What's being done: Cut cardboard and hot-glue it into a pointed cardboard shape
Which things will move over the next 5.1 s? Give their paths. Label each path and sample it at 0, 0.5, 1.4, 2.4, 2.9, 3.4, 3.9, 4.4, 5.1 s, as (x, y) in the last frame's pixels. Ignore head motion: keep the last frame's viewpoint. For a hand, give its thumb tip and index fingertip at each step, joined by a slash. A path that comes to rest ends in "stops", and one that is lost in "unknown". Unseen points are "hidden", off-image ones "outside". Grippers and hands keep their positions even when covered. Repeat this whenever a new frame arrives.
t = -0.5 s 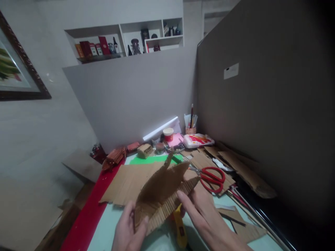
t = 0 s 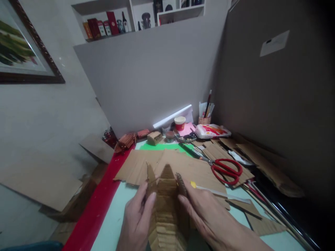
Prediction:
pointed boat-shaped cardboard piece: (167, 213) (171, 222) (178, 239) outside outside outside outside (167, 238) (173, 221)
left hand: (157, 190)/(158, 181) (157, 197)/(163, 184) (173, 214)/(176, 206) unknown
right hand: (184, 196)/(172, 189) (182, 201)/(169, 179) (189, 214)/(182, 223) (196, 232)/(180, 228) (187, 245)/(179, 226) outside/(172, 220) (188, 239)/(177, 221) outside/(170, 240) (193, 243)/(174, 234)

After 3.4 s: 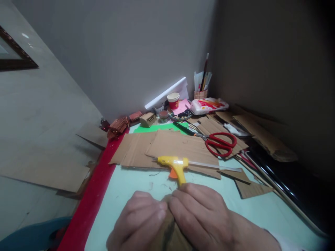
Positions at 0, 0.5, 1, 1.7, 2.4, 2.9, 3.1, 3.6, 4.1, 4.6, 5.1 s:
pointed boat-shaped cardboard piece: (170, 236) (152, 231) (149, 216) (157, 199) (152, 209) (127, 231) (121, 244) (154, 214) (157, 205) (160, 206) (162, 206)
yellow hot glue gun: (176, 164) (176, 164) (176, 164) (176, 164) (175, 165) (168, 171) (188, 158) (176, 163) (178, 162) (181, 166) (183, 168)
left hand: (153, 232)/(160, 214) (158, 215)/(165, 202) (149, 191)/(163, 196) (161, 190)/(160, 180) (142, 211)/(148, 194) (121, 200)/(134, 205) (114, 221)/(134, 213) (153, 184)/(153, 186) (155, 178)/(157, 176) (161, 179)/(160, 172) (171, 190)/(166, 174)
right hand: (158, 230)/(158, 197) (170, 215)/(160, 200) (168, 229)/(154, 216) (173, 220)/(156, 212) (179, 180)/(185, 177) (172, 186)/(185, 181) (175, 181)/(185, 176) (158, 197)/(167, 181) (164, 189)/(169, 186) (167, 181)/(170, 188) (168, 180)/(169, 186)

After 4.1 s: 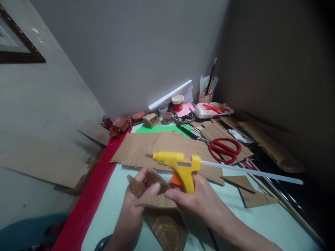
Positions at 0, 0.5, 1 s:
yellow hot glue gun: (182, 165) (185, 170) (188, 172)
left hand: (158, 180)/(160, 178) (164, 182)/(163, 174) (175, 194)/(170, 176)
right hand: (167, 192)/(172, 189) (170, 184)/(173, 191) (171, 183)/(171, 189)

